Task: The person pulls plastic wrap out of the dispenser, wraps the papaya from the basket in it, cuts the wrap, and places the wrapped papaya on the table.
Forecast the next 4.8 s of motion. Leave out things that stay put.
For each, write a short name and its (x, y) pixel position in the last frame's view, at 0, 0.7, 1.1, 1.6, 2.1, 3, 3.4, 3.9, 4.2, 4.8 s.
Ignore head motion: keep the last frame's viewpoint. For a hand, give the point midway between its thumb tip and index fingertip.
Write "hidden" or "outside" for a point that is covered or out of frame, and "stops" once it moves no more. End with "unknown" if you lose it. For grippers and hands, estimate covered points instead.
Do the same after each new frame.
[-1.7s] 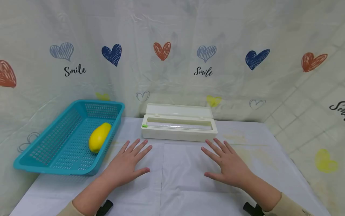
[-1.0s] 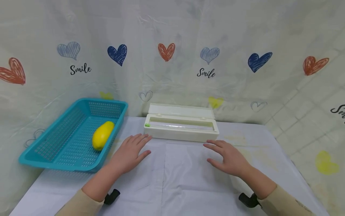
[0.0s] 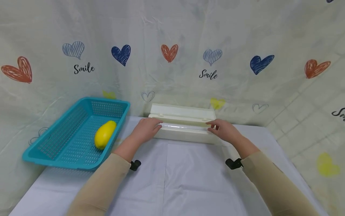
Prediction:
clear plastic wrap sheet: (184, 128) (183, 127) (183, 127) (184, 127) (184, 126) (184, 123) (184, 123) (184, 122) (184, 121) (184, 119)
left hand: (166, 125) (167, 125) (167, 126) (167, 125) (164, 122) (165, 117) (164, 117) (164, 114) (164, 112) (165, 109)
right hand: (212, 128) (208, 130) (209, 126) (211, 124) (212, 124) (213, 122) (213, 123) (214, 120) (215, 118) (217, 114)

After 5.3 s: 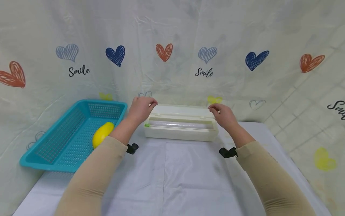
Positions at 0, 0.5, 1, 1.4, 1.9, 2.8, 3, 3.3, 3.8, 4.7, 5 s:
clear plastic wrap sheet: (182, 116) (182, 114) (182, 112) (182, 111) (182, 108) (184, 104) (184, 104) (184, 103) (185, 101) (186, 101) (186, 106)
left hand: (161, 105) (161, 102) (161, 98) (161, 96) (160, 90) (159, 80) (159, 78) (158, 76) (157, 74) (155, 71) (153, 83)
right hand: (214, 109) (216, 106) (217, 102) (218, 99) (219, 93) (222, 84) (224, 82) (225, 80) (228, 78) (233, 75) (235, 85)

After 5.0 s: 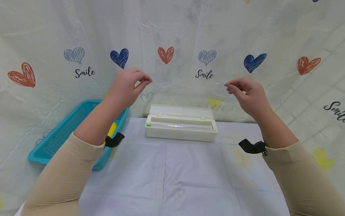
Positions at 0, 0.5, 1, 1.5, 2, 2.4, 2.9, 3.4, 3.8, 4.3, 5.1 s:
clear plastic wrap sheet: (185, 104) (183, 122) (180, 151) (179, 158) (179, 161) (178, 161) stops
left hand: (154, 82) (150, 121) (150, 170) (149, 191) (151, 192) (152, 186) (156, 161) (142, 136) (123, 116) (106, 123) (113, 131)
right hand: (232, 85) (229, 122) (219, 170) (214, 190) (212, 194) (210, 184) (211, 161) (215, 144) (214, 133) (218, 127) (218, 127)

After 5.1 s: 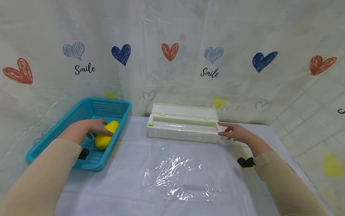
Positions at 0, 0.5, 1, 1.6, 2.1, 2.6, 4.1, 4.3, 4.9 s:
yellow papaya: (107, 134) (102, 138) (99, 130) (128, 123) (168, 140) (181, 149) stops
left hand: (114, 131) (110, 134) (107, 125) (134, 120) (173, 139) (188, 148) (182, 149) (180, 148) (174, 151)
right hand: (223, 129) (223, 129) (223, 129) (223, 129) (224, 129) (224, 129) (226, 129) (227, 131) (225, 138)

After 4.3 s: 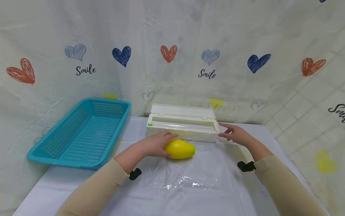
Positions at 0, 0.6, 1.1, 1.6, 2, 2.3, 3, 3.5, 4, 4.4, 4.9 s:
clear plastic wrap sheet: (181, 161) (181, 161) (181, 161) (181, 161) (181, 162) (181, 161) (181, 153) (181, 148) stops
left hand: (179, 146) (173, 149) (161, 174) (152, 190) (153, 187) (155, 180) (155, 161) (154, 152) stops
right hand: (224, 130) (222, 137) (214, 170) (217, 194) (218, 193) (218, 191) (216, 178) (217, 160) (207, 168) stops

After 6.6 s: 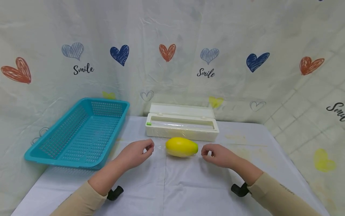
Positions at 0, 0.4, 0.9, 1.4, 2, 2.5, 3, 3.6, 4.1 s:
left hand: (157, 151) (158, 152) (156, 158) (154, 161) (153, 164) (152, 166) (152, 169) (153, 168) (153, 165)
right hand: (207, 158) (203, 163) (203, 163) (203, 164) (205, 167) (204, 165) (205, 164) (209, 163) (213, 160)

